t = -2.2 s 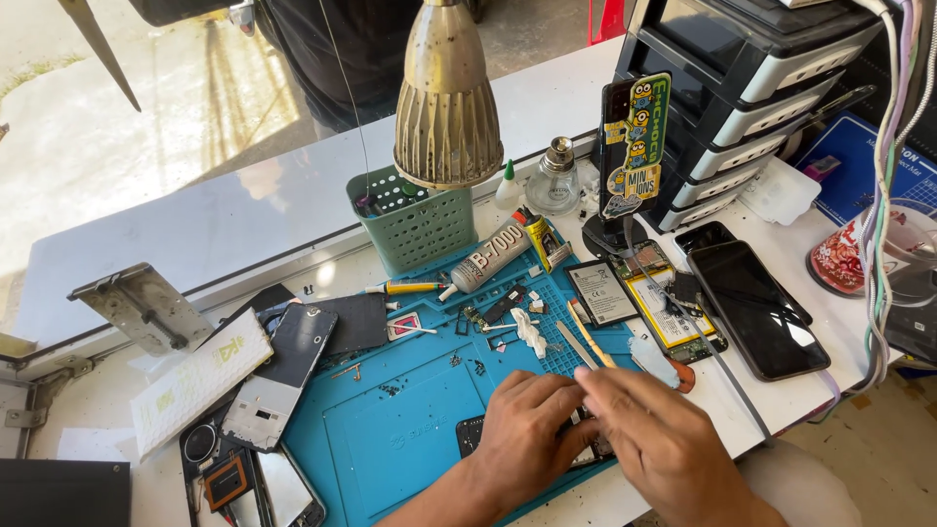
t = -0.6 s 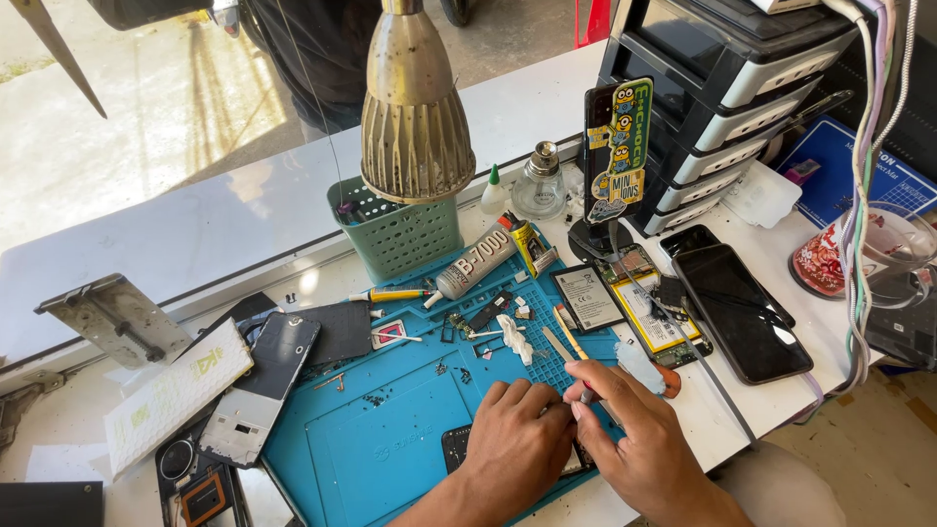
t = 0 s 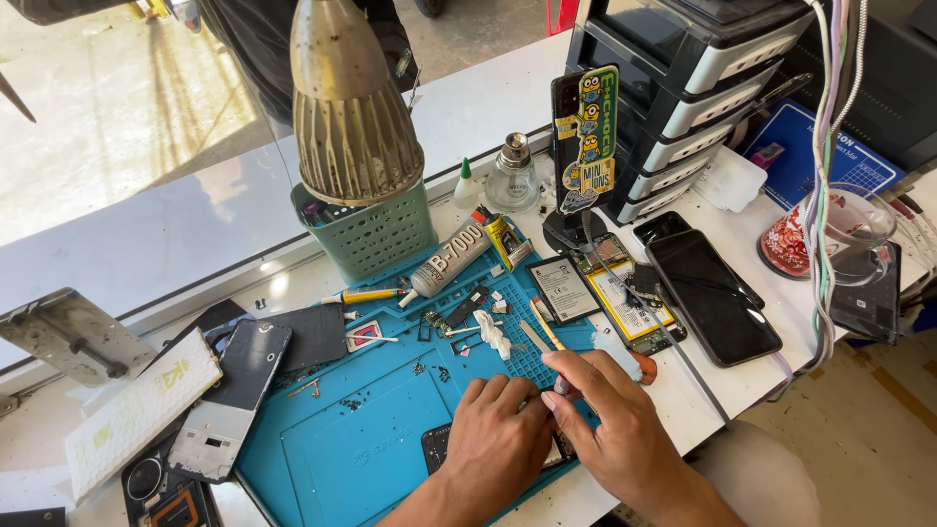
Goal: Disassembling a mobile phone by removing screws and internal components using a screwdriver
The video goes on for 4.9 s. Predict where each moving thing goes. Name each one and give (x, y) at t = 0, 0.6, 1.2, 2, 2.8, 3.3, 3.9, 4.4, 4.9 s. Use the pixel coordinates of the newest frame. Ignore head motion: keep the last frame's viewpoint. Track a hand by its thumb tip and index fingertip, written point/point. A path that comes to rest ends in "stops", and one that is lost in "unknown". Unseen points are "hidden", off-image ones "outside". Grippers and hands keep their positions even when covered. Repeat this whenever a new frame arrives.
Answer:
left hand: (554, 413)/(546, 404) (554, 413)/(546, 403) (552, 417)/(545, 405) (554, 416)/(544, 407) (547, 407)/(541, 414) (546, 419)/(540, 427) (550, 414)/(542, 415) (551, 426)/(541, 407) (560, 416)/(550, 416)
right hand: (549, 399)/(544, 355) (548, 398)/(544, 355) (548, 399)/(541, 358) (550, 397)/(551, 358) (556, 403)/(552, 358) (561, 401)/(545, 363) (556, 389)/(548, 351) (550, 391)/(554, 337) (569, 393)/(561, 345)

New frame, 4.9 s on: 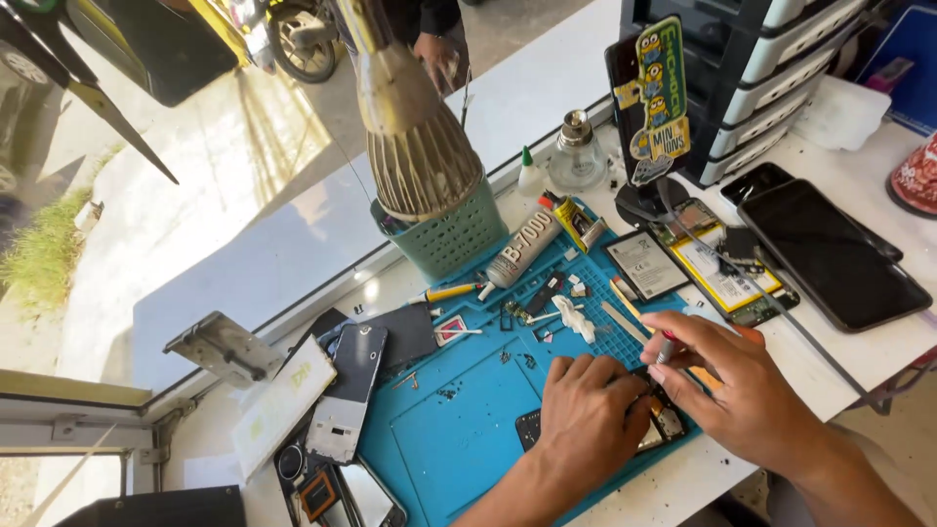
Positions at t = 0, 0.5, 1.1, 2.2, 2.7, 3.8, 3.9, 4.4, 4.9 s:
silver precision screwdriver with red cap: (665, 353) (675, 345) (713, 341) (741, 347) (751, 350) (720, 350) stops
left hand: (653, 394)/(642, 394) (651, 388)/(630, 400) (641, 383)/(627, 405) (636, 389)/(622, 392) (636, 388)/(622, 392) (515, 357)/(517, 340) (515, 359)/(517, 339) (506, 352)/(520, 334) (502, 361)/(521, 337)
right hand: (660, 370)/(645, 322) (669, 364)/(662, 307) (703, 357)/(724, 291) (730, 361)/(755, 298) (742, 364)/(767, 298) (709, 361)/(739, 299) stops

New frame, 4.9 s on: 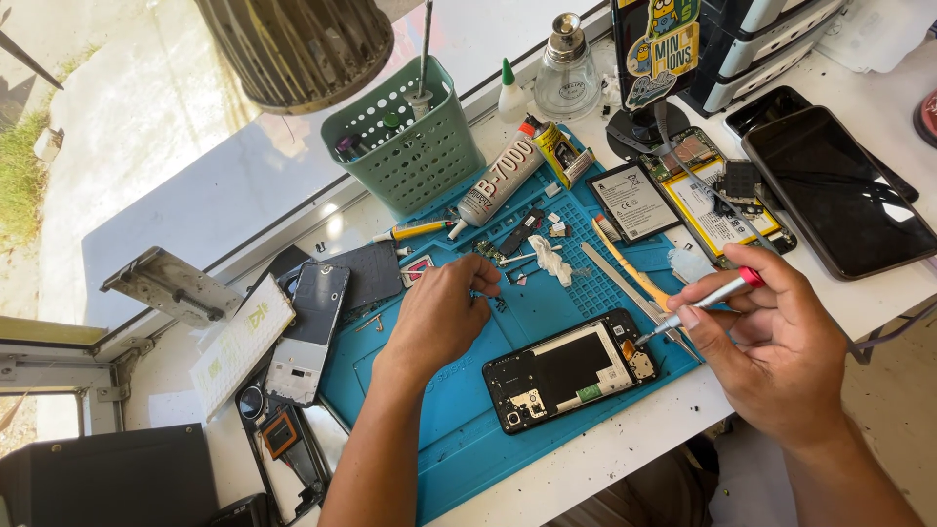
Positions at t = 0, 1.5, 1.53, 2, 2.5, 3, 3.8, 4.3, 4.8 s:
silver precision screwdriver with red cap: (700, 305) (681, 307) (681, 307) (668, 313) (673, 310) (675, 310) (708, 301) (739, 295) (755, 298)
left hand: (472, 306)/(493, 281) (634, 376)/(617, 312) (634, 376)/(617, 312) (633, 375)/(618, 316) (634, 377)/(616, 319) (626, 348)/(621, 322) (628, 327)/(619, 330) (628, 327)/(619, 327) (636, 316)/(618, 322)
right hand: (686, 315)/(726, 250) (673, 316)/(702, 262) (673, 316)/(702, 262) (645, 331)/(672, 284) (650, 324)/(677, 276) (669, 325)/(697, 265) (695, 315)/(740, 252) (719, 311)/(773, 244) (738, 312)/(798, 244)

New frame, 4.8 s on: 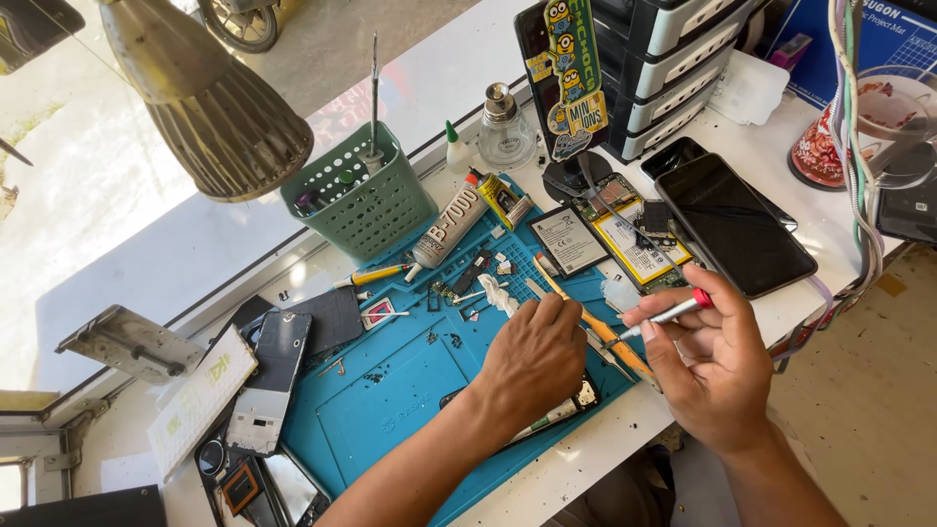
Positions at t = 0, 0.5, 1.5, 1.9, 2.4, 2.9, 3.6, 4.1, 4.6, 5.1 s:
silver precision screwdriver with red cap: (662, 318) (652, 322) (612, 331) (589, 345) (584, 346) (592, 344) (581, 354) (591, 349) stops
left hand: (577, 341)/(563, 348) (439, 324)/(431, 330) (564, 398)/(566, 353) (585, 402)/(573, 356) (589, 376)/(578, 354) (579, 374)/(579, 359) stops
right hand: (651, 330)/(688, 270) (644, 331)/(677, 278) (605, 342)/(619, 288) (576, 354)/(575, 321) (580, 362)/(569, 322) (587, 354)/(576, 323) (579, 376)/(564, 330) (585, 364)/(573, 330) (575, 368)/(571, 320) (584, 360)/(571, 317)

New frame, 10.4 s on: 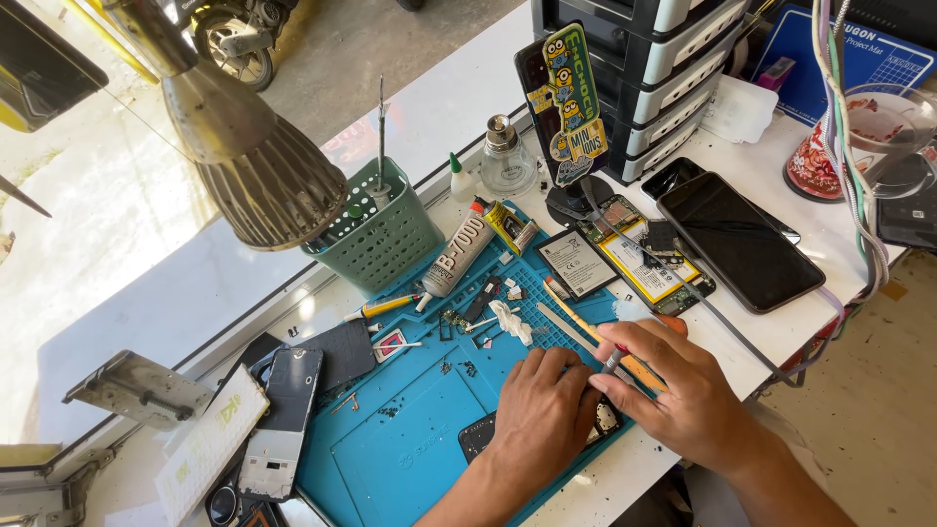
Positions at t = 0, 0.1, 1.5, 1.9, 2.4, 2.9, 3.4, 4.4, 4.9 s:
silver precision screwdriver with red cap: (611, 362) (612, 357) (647, 337) (645, 337) (658, 341) (664, 344) (654, 346) (645, 355) (633, 361)
left hand: (599, 383)/(589, 375) (601, 384)/(589, 373) (592, 379)/(579, 369) (595, 379)/(580, 382) (600, 376)/(580, 374) (568, 373)/(561, 369) (463, 368)/(463, 360) (486, 372)/(490, 355) (612, 434)/(593, 363)
right hand: (596, 381)/(598, 331) (598, 373)/(601, 326) (641, 354)/(659, 289) (639, 353)/(655, 288) (650, 357)/(672, 291) (659, 356)/(683, 294) (648, 357)/(671, 298) (641, 366)/(658, 308) (625, 371)/(630, 323)

